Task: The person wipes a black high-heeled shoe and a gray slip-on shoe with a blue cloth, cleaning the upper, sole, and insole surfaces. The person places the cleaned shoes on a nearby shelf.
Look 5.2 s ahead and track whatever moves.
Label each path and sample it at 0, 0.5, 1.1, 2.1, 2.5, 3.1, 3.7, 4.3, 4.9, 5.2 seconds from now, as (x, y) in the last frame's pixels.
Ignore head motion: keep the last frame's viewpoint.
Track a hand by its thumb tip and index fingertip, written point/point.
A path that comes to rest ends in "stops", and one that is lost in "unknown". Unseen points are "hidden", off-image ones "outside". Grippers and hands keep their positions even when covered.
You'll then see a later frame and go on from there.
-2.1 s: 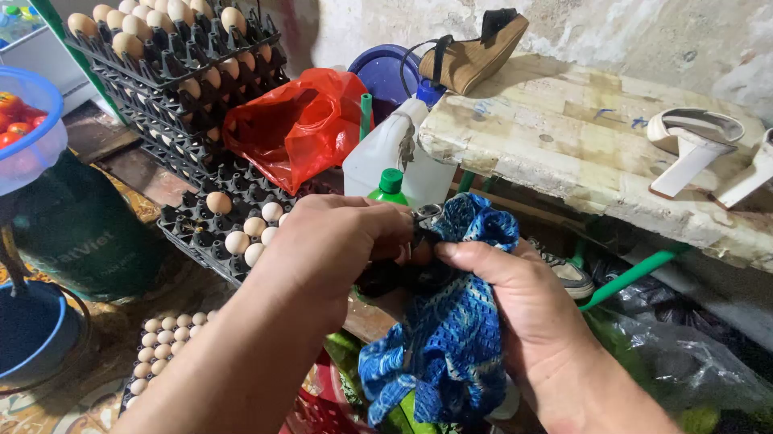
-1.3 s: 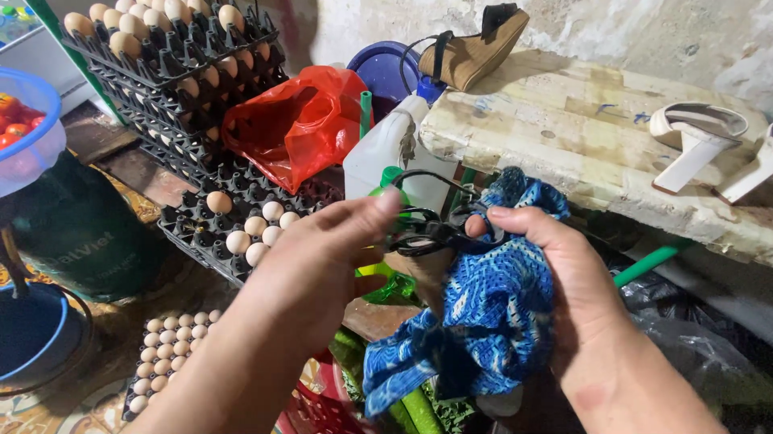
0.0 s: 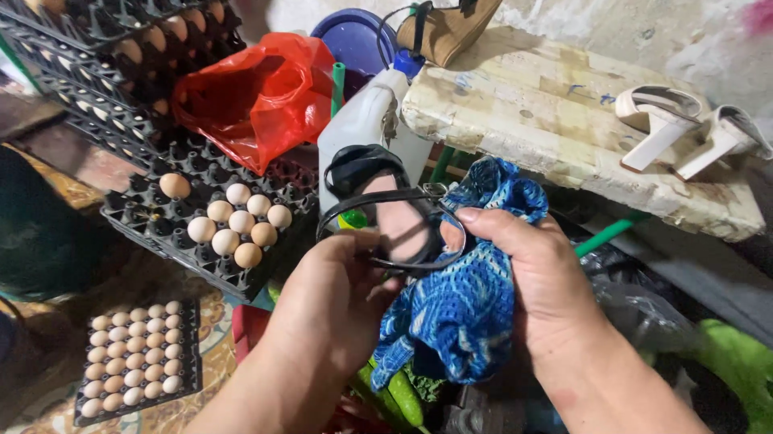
blue patterned cloth: (461, 289) (470, 325) (601, 201) (554, 200) (514, 216) (491, 214) (529, 74) (530, 134) (550, 180) (516, 235)
black wedge sandal with tan sole: (389, 215) (436, 158) (616, 79) (600, 102) stops
black wedge sandal with tan sole: (444, 27) (444, 27) (444, 27) (492, 51) (546, 113) (406, 177) (418, 176) (410, 192) (453, 219) (430, 228)
left hand: (362, 240)/(375, 232) (425, 246)/(411, 168) (612, 117)/(617, 96) outside/(520, 8) (563, 62)/(553, 96) (345, 196)/(363, 186) (334, 199)/(357, 183) (331, 228)/(348, 218) (341, 293)/(388, 211) (325, 307)/(373, 230)
right hand: (474, 216)/(462, 219) (513, 231)/(482, 229) (637, 149)/(617, 158) (576, 154)/(557, 153) (546, 142)/(520, 132) (546, 103)/(525, 106) (504, 75)/(508, 70) (516, 128)/(516, 129) (537, 167)/(549, 153) (519, 221)/(513, 181)

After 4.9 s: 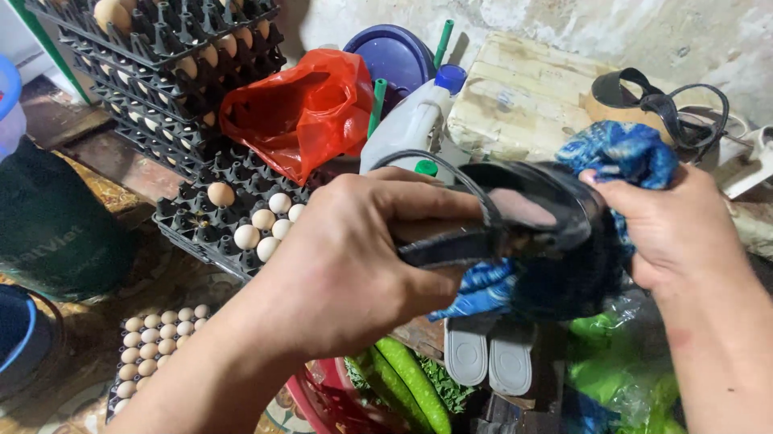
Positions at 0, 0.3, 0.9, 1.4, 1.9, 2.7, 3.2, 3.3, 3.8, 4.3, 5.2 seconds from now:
blue patterned cloth: (610, 193) (573, 245) (549, 301) (555, 295) (572, 243) (504, 190) (497, 204) (527, 204) (520, 262) (489, 307) (559, 255)
black wedge sandal with tan sole: (519, 227) (493, 236) (491, 258) (469, 251) (437, 264) (438, 259) (433, 267) (443, 261) (451, 266) (443, 238) (439, 241)
left hand: (444, 292)/(484, 216) (426, 305)/(466, 234) (416, 332)/(465, 262) (438, 296)/(450, 241) (372, 226)/(399, 242) (427, 243)/(426, 211) (412, 227)/(423, 230) (413, 234)/(419, 242) (418, 238)/(440, 241) (416, 226)/(413, 226) (394, 227)/(416, 227)
right hand: (597, 180)/(609, 166) (577, 231)/(570, 193) (549, 225)/(546, 195) (545, 246)/(539, 217) (534, 227)/(527, 183) (485, 203)/(505, 153) (482, 213)/(470, 172) (547, 218)/(524, 173) (525, 254)/(528, 235) (488, 259)/(501, 253) (585, 212)/(584, 213)

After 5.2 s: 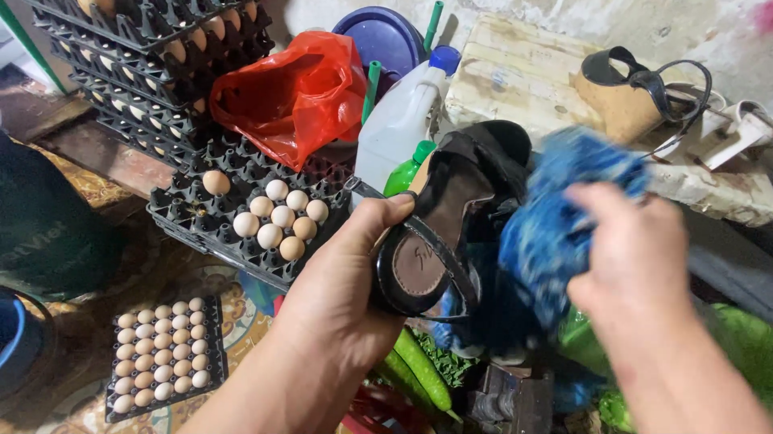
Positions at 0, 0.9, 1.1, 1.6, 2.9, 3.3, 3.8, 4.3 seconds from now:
blue patterned cloth: (556, 229) (562, 253) (525, 250) (524, 296) (538, 269) (531, 286) (527, 266) (524, 280)
black wedge sandal with tan sole: (447, 217) (446, 211) (445, 219) (475, 214) (507, 214) (503, 199) (500, 205) (498, 204)
left hand: (403, 205)/(423, 205) (382, 211)/(404, 204) (394, 212)/(419, 211) (423, 208)/(440, 205) (467, 203)/(478, 200) (458, 198)/(469, 196) stops
right hand: (580, 187)/(578, 187) (606, 190)/(608, 187) (517, 210)/(529, 195) (513, 245)/(508, 249) (525, 253)/(498, 241) (526, 265)/(499, 256) (522, 222)/(501, 223) (518, 228)/(509, 250)

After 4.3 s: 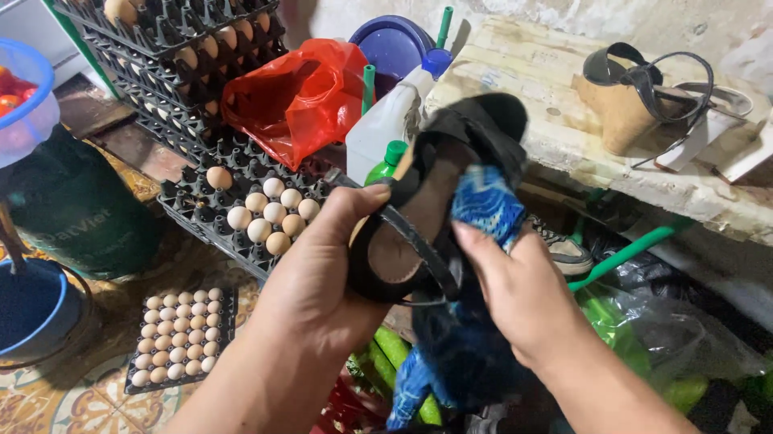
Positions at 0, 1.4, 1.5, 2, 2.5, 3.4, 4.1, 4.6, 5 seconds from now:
blue patterned cloth: (471, 289) (468, 281) (463, 281) (463, 294) (469, 284) (505, 229) (521, 243) (481, 267) (437, 290)
black wedge sandal with tan sole: (429, 203) (427, 197) (424, 191) (424, 204) (431, 200) (436, 209) (453, 224) (421, 243) (424, 200)
left hand: (373, 195)/(397, 192) (373, 195)/(399, 190) (362, 193)/(385, 190) (370, 202)/(397, 198) (375, 200)/(394, 194) (402, 211)/(407, 192) (446, 258)/(435, 235) (449, 286)/(422, 207) (424, 233)/(399, 209)
right hand: (468, 232)/(457, 256) (466, 256)/(435, 189) (456, 287)/(409, 231) (457, 260)/(433, 230) (460, 193)/(449, 227) (544, 130)/(511, 158) (530, 141)/(525, 146) (463, 207)/(464, 203) (434, 223)/(426, 219)

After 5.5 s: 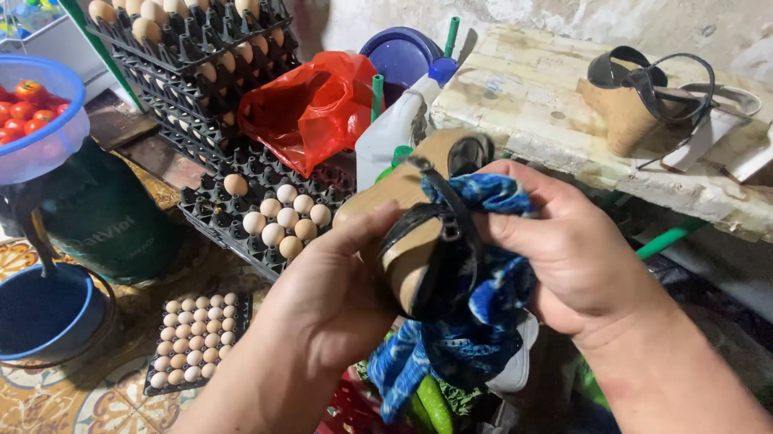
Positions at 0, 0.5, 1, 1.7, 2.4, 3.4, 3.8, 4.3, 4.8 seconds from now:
blue patterned cloth: (473, 295) (434, 254) (404, 246) (436, 219) (532, 186) (537, 235) (555, 189) (544, 210) (550, 206)
black wedge sandal with tan sole: (417, 223) (398, 219) (387, 218) (406, 220) (452, 219) (447, 224) (457, 198) (431, 220) (430, 228)
left hand: (387, 214)/(414, 211) (356, 209)/(365, 200) (353, 203)/(360, 202) (368, 209)/(385, 209) (418, 243)/(423, 240) (408, 239)/(415, 214) (390, 218)/(412, 222) (361, 231)/(389, 224) (366, 220)/(404, 219)
right hand: (478, 219)/(466, 184) (463, 261)/(410, 204) (440, 247)/(367, 210) (448, 227)/(415, 198) (550, 139)/(547, 153) (577, 153)/(560, 153) (545, 168)/(528, 175) (544, 145)/(544, 119) (570, 121)/(565, 129)

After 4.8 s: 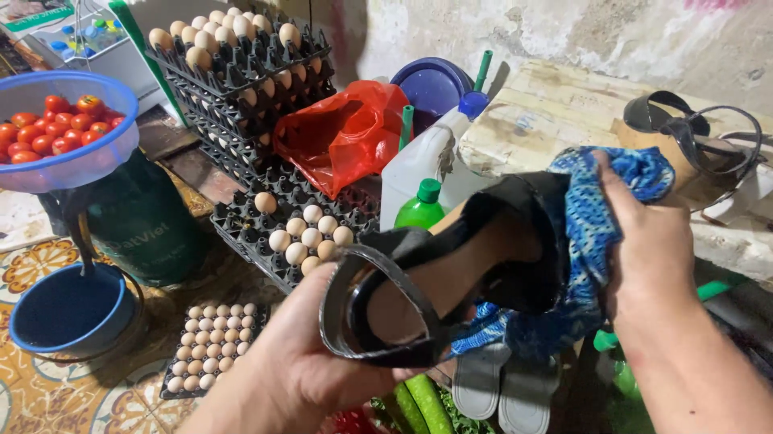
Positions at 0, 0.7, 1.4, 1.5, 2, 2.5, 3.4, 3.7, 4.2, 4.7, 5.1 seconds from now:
blue patterned cloth: (580, 247) (582, 257) (580, 260) (558, 236) (518, 233) (522, 229) (459, 294) (518, 295) (451, 310) (466, 303) (481, 202)
black wedge sandal with tan sole: (457, 265) (469, 270) (473, 238) (451, 238) (462, 194) (421, 178) (412, 179) (372, 201) (382, 185) (404, 219) (410, 229)
left hand: (393, 253)/(430, 254) (413, 288)/(426, 301) (399, 262)/(412, 271) (394, 246)/(421, 258) (403, 216)/(428, 234) (389, 229)/(412, 237) (414, 247)/(385, 218) (365, 225)/(335, 207) (386, 234)/(352, 209) (408, 245)/(398, 215) (440, 265)/(414, 215)
right hand: (603, 164)/(597, 170) (606, 179)/(587, 180) (599, 146)/(563, 141) (581, 131)/(542, 128) (513, 184)/(479, 172) (522, 227)/(482, 195) (437, 265)/(435, 252) (546, 241)/(548, 219) (457, 277)/(457, 242) (464, 283)/(464, 268) (474, 194)/(490, 274)

